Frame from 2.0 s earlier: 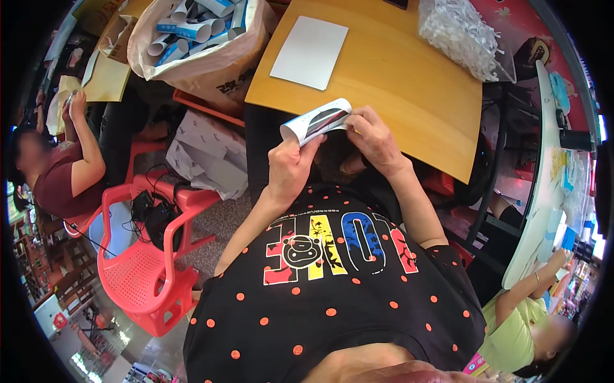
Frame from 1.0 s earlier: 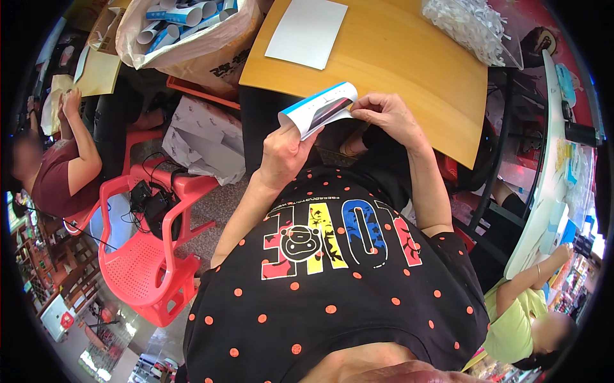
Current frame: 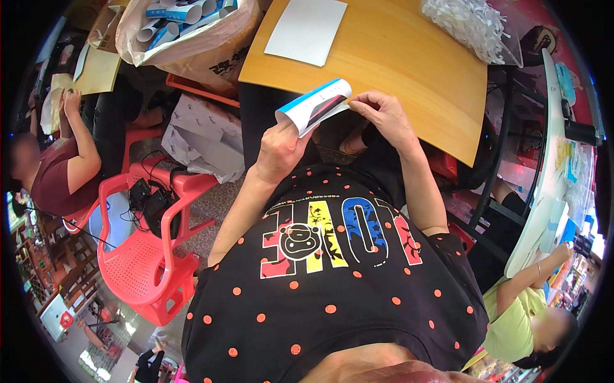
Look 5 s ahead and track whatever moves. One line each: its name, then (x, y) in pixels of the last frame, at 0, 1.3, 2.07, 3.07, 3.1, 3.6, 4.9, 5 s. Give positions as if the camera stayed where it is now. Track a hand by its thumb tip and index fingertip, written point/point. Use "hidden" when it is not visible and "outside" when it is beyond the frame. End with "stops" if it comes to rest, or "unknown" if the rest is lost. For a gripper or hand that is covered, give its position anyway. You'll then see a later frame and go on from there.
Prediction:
printed paper umbrella sleeve: (315, 107) (308, 90) (318, 91) (326, 99) (325, 99) (274, 77) (196, 16) (196, 16)
printed paper umbrella sleeve: (305, 30) (305, 30) (305, 30) (305, 30) (305, 30) (305, 30) (308, 19) (310, 17)
left hand: (313, 126)/(312, 113) (287, 97)/(298, 92) (302, 96)/(312, 91) (316, 104)/(319, 102) (313, 103)/(317, 102) (244, 89)/(246, 97) (280, 134)/(261, 113) (278, 130)/(264, 113)
right hand: (354, 104)/(353, 104) (463, 6)/(465, 5) (359, 86)/(360, 85) (344, 97)/(338, 97) (349, 95)/(339, 97) (391, 86)/(367, 88) (325, 45)/(329, 47) (331, 41)/(331, 40)

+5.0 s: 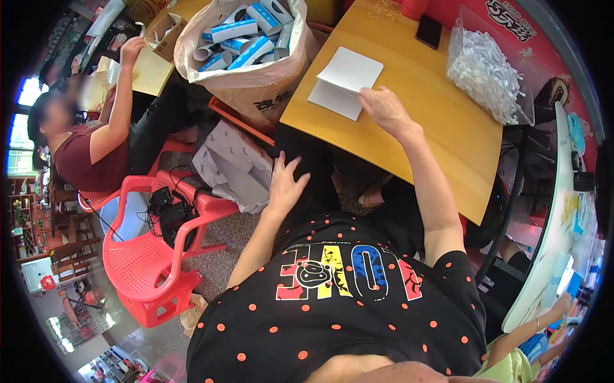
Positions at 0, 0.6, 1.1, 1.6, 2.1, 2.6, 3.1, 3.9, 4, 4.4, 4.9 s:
printed paper umbrella sleeve: (348, 75) (339, 160) (352, 169) (353, 164) (352, 157) (352, 157) stops
left hand: (306, 174)/(296, 156) (324, 155)/(327, 139) (332, 179)/(345, 171) (331, 178)/(341, 171) (333, 168)/(341, 162) (335, 168)/(342, 164) (332, 166)/(341, 162) (330, 164)/(339, 159) (329, 163)/(339, 159) (331, 165)/(342, 162) (335, 164)/(345, 161)
right hand: (364, 99)/(364, 98) (378, 176)/(375, 175) (376, 159)/(374, 159) (383, 163)/(384, 162) (379, 160)/(384, 161) (380, 156)/(379, 154) (379, 160)/(377, 158) (374, 161)/(372, 160) (373, 160)/(371, 160) (374, 161)/(372, 162) (369, 162)/(366, 159)

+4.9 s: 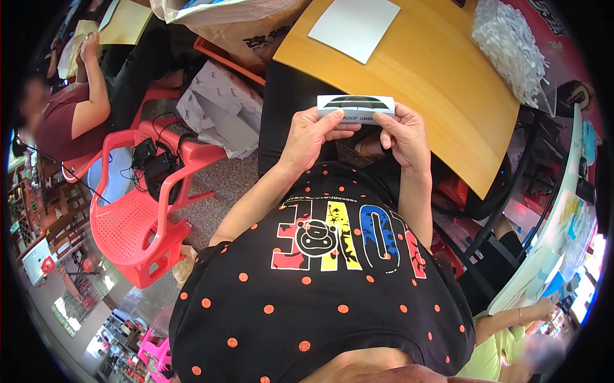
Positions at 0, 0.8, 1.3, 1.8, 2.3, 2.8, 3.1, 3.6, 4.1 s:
printed paper umbrella sleeve: (356, 109) (349, 104) (347, 100) (355, 75) (352, 80) (350, 79) (352, 82) (349, 87) (355, 93)
left hand: (338, 110)/(350, 108) (338, 107)/(345, 104) (340, 113)/(345, 106) (351, 91)/(356, 83) (350, 95)/(352, 85) (345, 98)/(346, 86) (350, 102)/(348, 92) (348, 107)/(347, 97) (350, 113)/(349, 102)
right hand: (378, 113)/(375, 108) (381, 110)/(383, 100) (383, 120)/(385, 115) (389, 98)/(391, 89) (391, 98)/(391, 92) (392, 93)/(397, 89) (400, 87)/(398, 86) (388, 98)/(388, 102) (396, 110)/(394, 114)

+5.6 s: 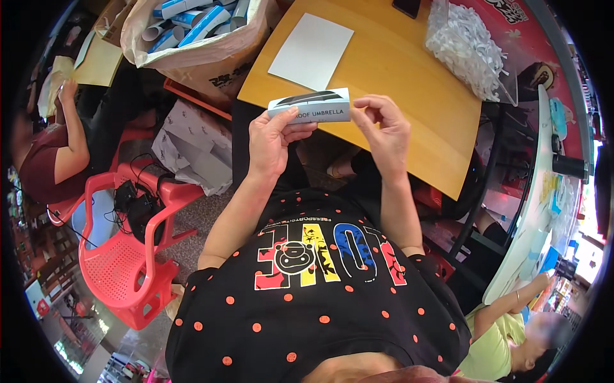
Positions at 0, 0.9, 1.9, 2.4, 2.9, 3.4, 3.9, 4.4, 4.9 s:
printed paper umbrella sleeve: (309, 107) (322, 117) (311, 132) (150, 18) (148, 21) (148, 21) hidden hidden hidden
printed paper umbrella sleeve: (311, 52) (311, 52) (311, 52) (311, 52) (311, 52) (315, 43) (296, 118) (313, 133) (320, 131)
left hand: (291, 109)/(300, 106) (313, 123)/(318, 117) (284, 132)/(279, 138) (151, 55)/(155, 51) (269, 142)/(274, 135) (278, 136)/(285, 135) (275, 104)/(281, 88) (301, 145)/(314, 143) (293, 142)/(302, 138)
right hand: (357, 110)/(359, 107) (335, 119)/(338, 113) (347, 135)/(345, 140) (358, 120)/(348, 123) (322, 86)/(332, 50) (335, 73)/(335, 73) (347, 149)/(345, 142) (351, 123)/(345, 125) (355, 129)/(354, 125)

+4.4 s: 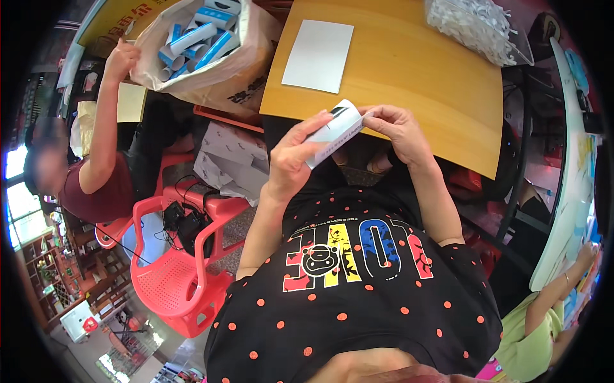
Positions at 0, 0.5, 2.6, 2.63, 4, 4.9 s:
printed paper umbrella sleeve: (332, 133) (339, 130) (340, 131) (340, 132) (330, 128) (329, 119)
left hand: (322, 147)/(333, 143) (316, 146)/(324, 140) (323, 141)/(335, 135) (323, 140)/(334, 135) (323, 140)/(331, 134) (330, 134)/(332, 125)
right hand: (367, 117)/(363, 119) (372, 123)/(371, 118) (369, 126)/(366, 121) (369, 127)/(366, 121) (368, 131)/(368, 126) (369, 121)/(368, 117)

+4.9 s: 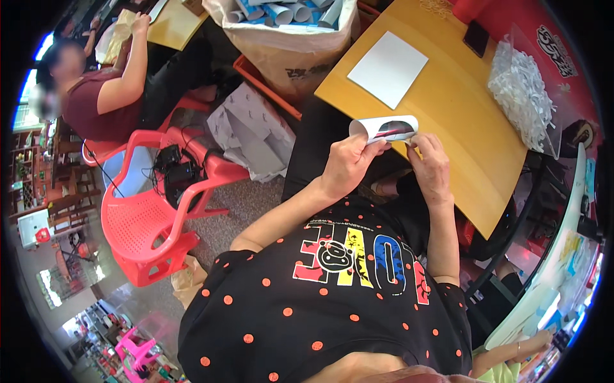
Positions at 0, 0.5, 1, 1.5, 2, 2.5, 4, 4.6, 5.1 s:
printed paper umbrella sleeve: (384, 129) (380, 128) (383, 135) (378, 133) (379, 135) (380, 135) (390, 119) (395, 126) (396, 129)
left hand: (381, 143)/(383, 136) (378, 145)/(380, 135) (376, 151)/(378, 140) (372, 150)/(374, 139) (373, 152)/(373, 142) (374, 152)/(374, 141) (370, 111)/(382, 116) (377, 120)/(387, 124) (396, 137)/(390, 129)
right hand: (413, 147)/(415, 143) (411, 146)/(415, 143) (413, 150)/(411, 152) (411, 148)/(409, 148) (407, 147)/(407, 150) (422, 155)/(420, 155) (422, 135)/(425, 135) (421, 136)/(419, 134) (410, 139)/(408, 134)

